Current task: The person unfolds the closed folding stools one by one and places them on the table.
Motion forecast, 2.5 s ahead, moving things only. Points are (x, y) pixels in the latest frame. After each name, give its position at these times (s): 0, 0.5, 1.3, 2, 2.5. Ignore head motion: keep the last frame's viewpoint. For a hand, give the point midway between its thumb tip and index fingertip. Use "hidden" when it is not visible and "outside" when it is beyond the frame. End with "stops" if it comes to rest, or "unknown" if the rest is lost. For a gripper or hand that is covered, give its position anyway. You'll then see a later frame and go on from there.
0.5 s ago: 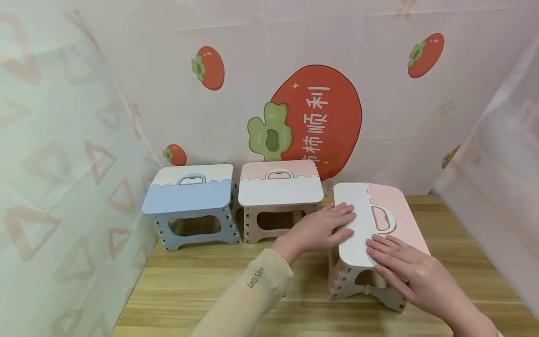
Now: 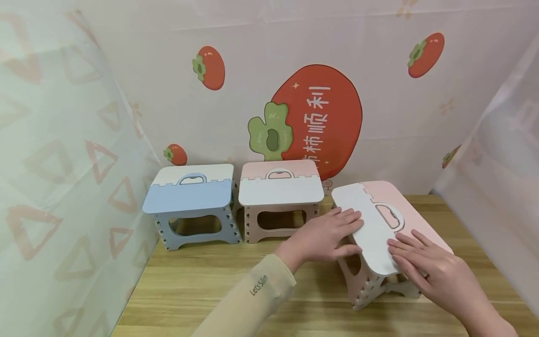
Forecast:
pink and white folding stool: (387, 239) (388, 236) (387, 228) (381, 213) hidden
left hand: (359, 237) (363, 238) (362, 230) (368, 229) unknown
right hand: (392, 257) (390, 261) (404, 253) (413, 225) unknown

